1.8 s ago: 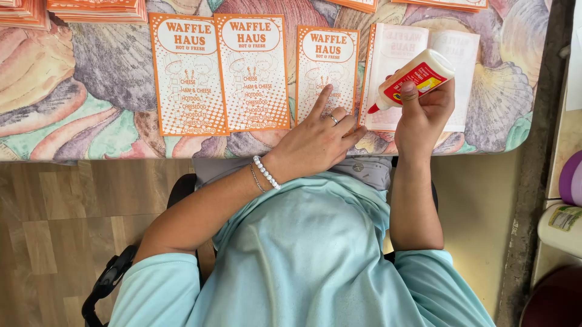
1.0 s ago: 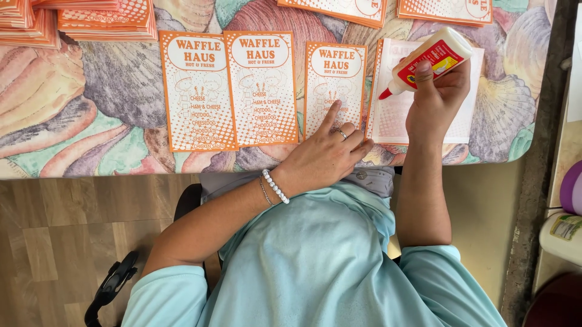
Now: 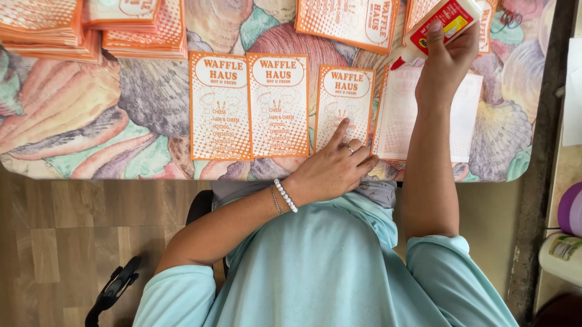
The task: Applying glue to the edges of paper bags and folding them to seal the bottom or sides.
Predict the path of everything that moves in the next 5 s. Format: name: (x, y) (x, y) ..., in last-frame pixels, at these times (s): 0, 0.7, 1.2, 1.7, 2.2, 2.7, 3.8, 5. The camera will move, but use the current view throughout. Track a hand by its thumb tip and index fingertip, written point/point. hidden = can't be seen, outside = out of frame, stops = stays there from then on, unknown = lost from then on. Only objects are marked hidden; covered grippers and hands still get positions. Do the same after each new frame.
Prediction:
white glue bottle with red tip: (441, 26) (545, 133) (508, 158) (511, 161) (518, 160) (543, 183) stops
orange and white Waffle Haus paper bag: (427, 115) (427, 115) (419, 119) (415, 130) (457, 195) (408, 230) (442, 199) (434, 198)
left hand: (362, 175)/(375, 157) (386, 142)/(381, 135) (410, 89)/(445, 65) (418, 83)/(429, 87) (449, 169)/(458, 182) (417, 202)/(441, 226) (424, 218)/(428, 168) (425, 182)/(428, 177)
right hand: (435, 18)/(448, 14) (559, 133)/(563, 130) (518, 160)/(525, 166) (520, 160)/(530, 167) (536, 168)/(539, 170) (430, 211)/(437, 194) (473, 184)/(577, 153) (474, 184)/(562, 157)

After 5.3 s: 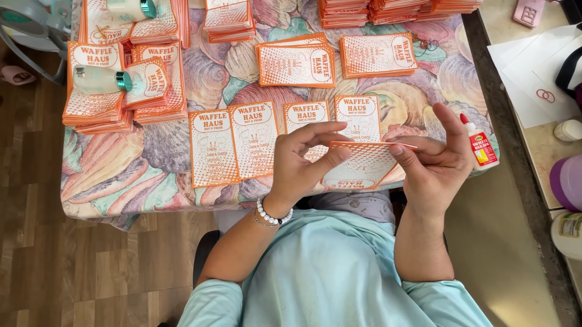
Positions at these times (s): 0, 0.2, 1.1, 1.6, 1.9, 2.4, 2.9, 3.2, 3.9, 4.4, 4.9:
orange and white Waffle Haus paper bag: (364, 164) (363, 167) (365, 166) (350, 169) (351, 167) (338, 171) (323, 166) (334, 160) (370, 176) (364, 175) (374, 172)
left hand: (350, 151)/(345, 127) (355, 148)/(353, 147) (331, 141)/(331, 137) (338, 151)/(335, 145) (330, 145)/(330, 144) (327, 149)/(328, 149) (300, 137)/(304, 138) (305, 137)/(309, 135) (327, 161)/(327, 158) (318, 157)/(321, 157) (318, 158)/(321, 154)
right hand: (393, 144)/(441, 108) (392, 147)/(439, 110) (397, 145)/(441, 110) (382, 148)/(423, 111) (386, 148)/(426, 111) (354, 166)/(368, 126) (421, 130)/(413, 139) (354, 157)/(358, 152) (412, 170)/(426, 151) (408, 157)/(430, 148) (434, 157)/(467, 144)

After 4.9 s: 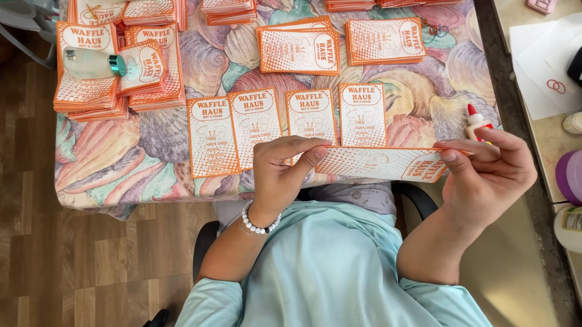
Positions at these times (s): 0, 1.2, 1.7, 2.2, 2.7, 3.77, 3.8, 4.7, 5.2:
orange and white Waffle Haus paper bag: (382, 163) (356, 162) (362, 158) (364, 157) (369, 155) (327, 146) (328, 148) (343, 162) (345, 170)
left hand: (324, 148)/(328, 143) (327, 136)/(328, 135) (315, 132)/(316, 133) (311, 137)/(309, 134) (315, 136)/(313, 136) (273, 118)/(271, 120) (273, 118)/(271, 121) (295, 136)/(292, 136) (331, 149)/(330, 152)
right hand: (444, 148)/(480, 135) (349, 138)/(353, 142) (426, 147)/(438, 140) (415, 140)/(439, 116) (435, 127)/(453, 117) (486, 124)/(471, 139) (482, 122)/(465, 137) (387, 137)/(424, 101) (342, 149)/(349, 155)

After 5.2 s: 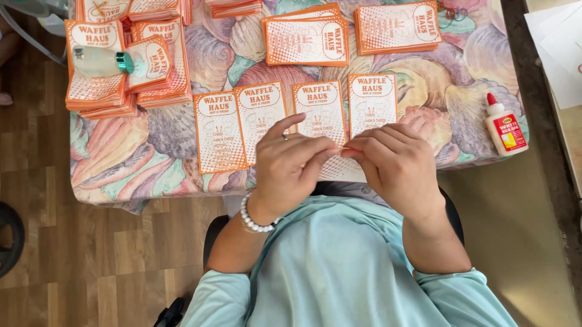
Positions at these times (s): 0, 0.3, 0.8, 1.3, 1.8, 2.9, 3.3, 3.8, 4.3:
white glue bottle with red tip: (506, 130) (506, 130) (506, 130) (506, 130) (499, 112) (395, 109) (396, 106) (318, 144) (290, 150)
orange and white Waffle Haus paper bag: (350, 166) (301, 157) (417, 178) (435, 100) stops
orange and white Waffle Haus paper bag: (372, 107) (372, 107) (372, 107) (372, 107) (375, 108) (352, 121) (356, 114) stops
left hand: (334, 145)/(334, 147) (240, 123)/(231, 117) (367, 147)/(371, 141) (380, 165)/(383, 139) (379, 154)/(372, 159) (312, 161)/(321, 151) (311, 165)/(323, 146) (303, 178)/(317, 161) (301, 182)/(318, 164)
right hand: (347, 144)/(354, 149) (483, 126)/(471, 131) (431, 184)/(434, 98) (454, 99)/(483, 72) (480, 121)/(509, 104) (392, 124)/(402, 101) (408, 118)/(425, 105) (363, 154)/(376, 137) (350, 152)/(363, 139)

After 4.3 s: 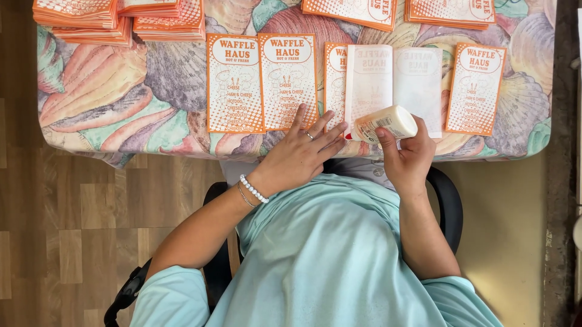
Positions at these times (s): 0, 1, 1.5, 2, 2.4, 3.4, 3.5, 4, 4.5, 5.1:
white glue bottle with red tip: (384, 126) (383, 128) (381, 129) (386, 128) (405, 127) (475, 130) (481, 132) (510, 138) (395, 119) (382, 102)
right hand: (382, 133)/(398, 122) (384, 134)/(402, 121) (382, 134)/(400, 124) (388, 132)/(405, 123) (405, 129)/(420, 120) (477, 126)/(484, 138) (484, 127)/(493, 135) (513, 133)/(527, 147) (404, 120)/(414, 111) (391, 104)/(403, 104)

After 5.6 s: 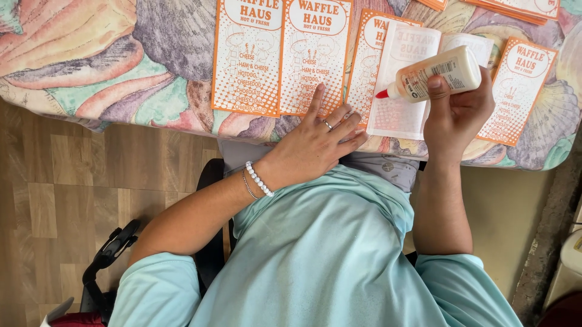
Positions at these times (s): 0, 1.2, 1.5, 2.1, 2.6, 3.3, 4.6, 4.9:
white glue bottle with red tip: (435, 77) outside outside (572, 152) (568, 156) outside stops
orange and white Waffle Haus paper bag: (432, 86) (432, 86) (432, 86) (432, 80) (404, 110) (473, 186) (464, 152) (472, 95)
left hand: (342, 154)/(365, 133) (342, 152)/(362, 134) (335, 151)/(357, 136) (455, 37)/(512, 3) (431, 57)/(441, 62) (489, 134)/(503, 145) (439, 138)/(444, 140) (425, 104)/(422, 96)
right hand: (435, 74)/(447, 77) outside outside (574, 151)/outside (576, 161)/(580, 164) outside (483, 156)/(581, 96) (522, 140)/outside

